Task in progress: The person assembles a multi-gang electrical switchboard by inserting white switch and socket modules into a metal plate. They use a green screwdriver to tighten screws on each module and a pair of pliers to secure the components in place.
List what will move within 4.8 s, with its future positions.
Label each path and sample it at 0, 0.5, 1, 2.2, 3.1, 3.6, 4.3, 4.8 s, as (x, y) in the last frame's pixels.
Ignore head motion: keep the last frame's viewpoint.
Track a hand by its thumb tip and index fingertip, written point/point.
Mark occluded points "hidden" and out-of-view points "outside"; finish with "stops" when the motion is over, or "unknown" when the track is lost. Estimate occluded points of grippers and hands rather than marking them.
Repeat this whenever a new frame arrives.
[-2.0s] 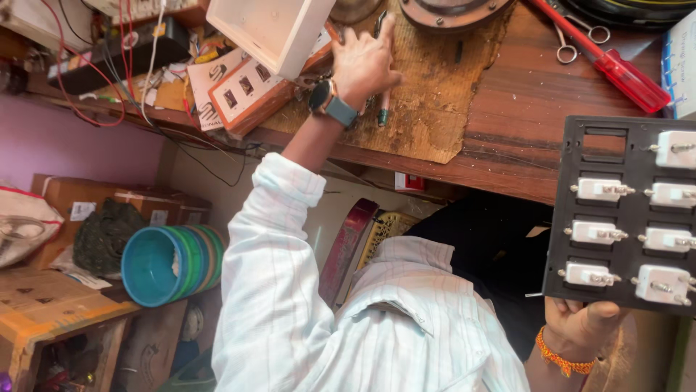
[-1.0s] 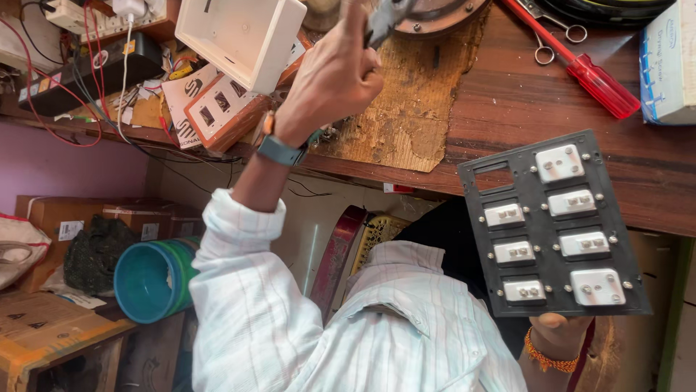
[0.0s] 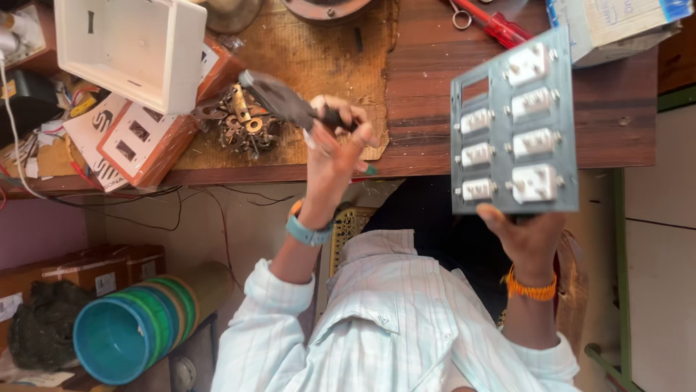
switchboard plate with white switches and sockets: (511, 128) (451, 104) (445, 111) (418, 107) (408, 106) (406, 110) (409, 108) (414, 109)
pliers with pink handles: (304, 112) (368, 170) (377, 171) (362, 154) stops
green screwdriver: hidden hidden hidden (580, 219) (484, 156) (482, 157) (469, 160) (470, 158)
left hand: (367, 127)/(352, 124) (360, 179)/(347, 127) (366, 181)/(353, 128) (361, 164)/(353, 146) (353, 164)/(343, 146) (354, 167)/(344, 149) stops
right hand: (488, 214)/(513, 178) (436, 185)/(465, 151) (433, 188)/(461, 153) (558, 217)/(556, 208) (487, 160)/(491, 145) (482, 158)/(476, 146) (481, 161)/(478, 169) (490, 163)/(468, 149)

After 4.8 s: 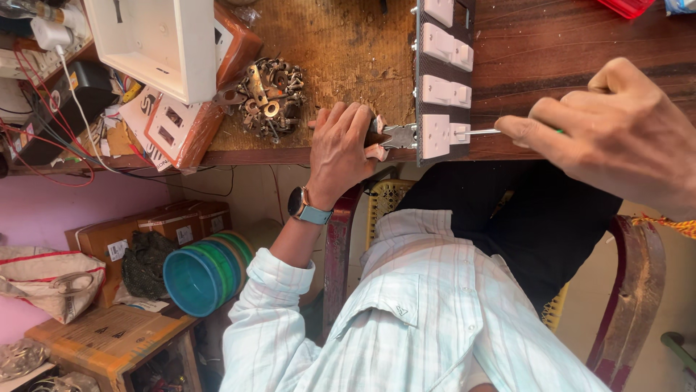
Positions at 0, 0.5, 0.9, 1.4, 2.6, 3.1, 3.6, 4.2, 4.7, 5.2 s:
switchboard plate with white switches and sockets: (444, 72) (444, 68) (418, 71) (422, 75) (523, 72) (540, 71) (474, 112) (437, 138) (439, 137) (449, 134)
pliers with pink handles: (381, 136) (389, 138) (380, 140) (383, 143) (429, 37) (409, 44) (371, 80) (359, 82) (373, 79) (370, 82)
green screwdriver: (511, 131) (546, 136) (406, 161) (509, 130) (681, 73) (590, 143) (505, 185) hidden hidden (559, 219)
left hand: (380, 147)/(367, 127) (382, 149)/(368, 128) (386, 147)/(372, 118) (385, 149)/(372, 122) (453, 63)/(440, 30) (417, 74)/(399, 23) (370, 98)/(322, 22) (338, 99)/(331, 66) (360, 87)/(343, 75) (355, 92)/(344, 82)
right hand: (538, 137)/(509, 120) (514, 165)/(504, 130) (446, 180)/(364, 140) (504, 104)/(480, 90) (571, 133)/(608, 25) (558, 128)/(575, 78) (475, 160)/(498, 121) (428, 184)/(450, 146) (431, 185)/(455, 142) (617, 195)/(589, 147)

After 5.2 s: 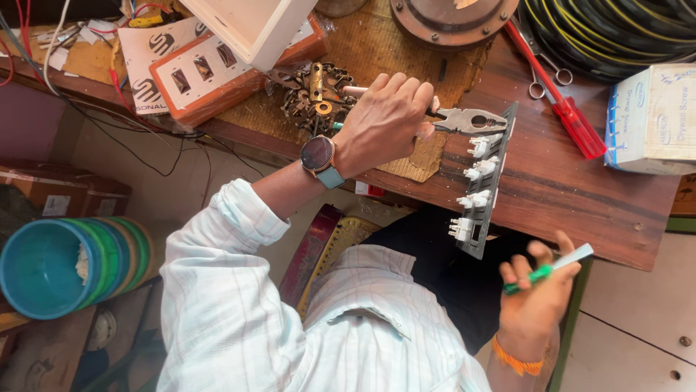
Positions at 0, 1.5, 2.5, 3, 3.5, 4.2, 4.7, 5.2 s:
switchboard plate with white switches and sockets: (485, 182) (481, 180) (486, 181) (496, 194) (499, 198) (527, 221) (503, 217) (497, 218)
pliers with pink handles: (437, 118) (420, 113) (421, 114) (425, 127) (440, 130) (462, 133) (469, 140) (471, 140)
green screwdriver: (541, 272) (566, 127) (567, 126) (605, 132) (566, 138) (594, 117) (576, 114) (583, 129)
left hand: (417, 120)/(417, 107) (409, 124)/(409, 100) (411, 126)/(410, 102) (410, 130)/(413, 109) (434, 138)/(432, 117) (445, 139)/(475, 83) (452, 148)/(486, 80) (464, 143)/(462, 107)
right hand: (592, 261)/(570, 226) (566, 126)/(571, 108) (572, 128)/(571, 112) (626, 127)/(603, 127) (565, 146)/(553, 147) (620, 123)/(577, 112) (596, 118)/(555, 107) (602, 136)/(562, 117)

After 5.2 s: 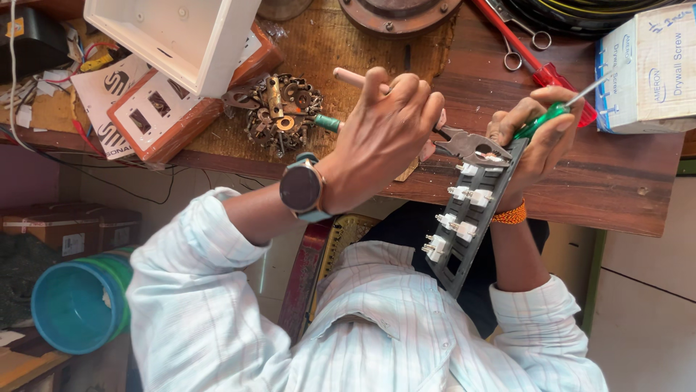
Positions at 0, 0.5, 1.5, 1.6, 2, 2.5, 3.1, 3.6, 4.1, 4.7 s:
switchboard plate with white switches and sockets: (476, 216) (474, 210) (456, 203) (456, 203) (470, 210) (480, 206) (477, 206) (490, 201) (543, 194) (502, 179)
pliers with pink handles: (439, 139) (429, 138) (381, 127) (379, 125) (390, 130) (402, 124) (405, 124) (415, 119) (414, 114) (405, 51)
green screwdriver: (555, 112) (563, 108) (486, 172) (486, 168) (510, 167) (512, 171) (499, 168) (554, 121) (509, 83) (539, 76)
left hand: (433, 142)/(424, 107) (421, 144)/(412, 123) (393, 137)/(404, 113) (391, 136)/(403, 112) (403, 139)/(414, 114) (418, 134)/(429, 106) (418, 128)/(436, 100) (428, 131)/(437, 104) (417, 129)/(423, 106) (419, 86)/(428, 15)
right hand: (575, 119)/(532, 100) (582, 106)/(547, 99) (537, 173)/(539, 158) (537, 172)/(539, 154) (584, 172)/(550, 156) (559, 184)/(551, 157) (560, 179)/(553, 152) (600, 126)/(586, 115) (556, 163)/(571, 105) (638, 148)/(626, 139)

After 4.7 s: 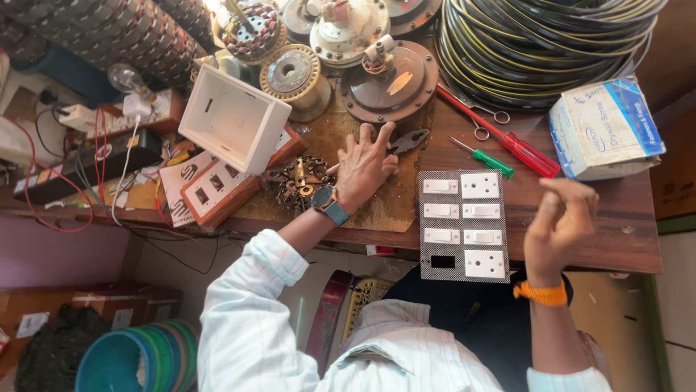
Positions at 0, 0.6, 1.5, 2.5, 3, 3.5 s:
switchboard plate with white switches and sockets: (463, 225) (463, 228) (453, 161) stops
left hand: (396, 167)/(392, 123) (406, 273)/(405, 266) (376, 283)/(372, 283) (356, 299)/(349, 288) (353, 271)/(342, 264) (358, 266)/(352, 262)
right hand: (553, 190)/(542, 185) (505, 286)/(483, 276) (418, 225)/(410, 215) unknown

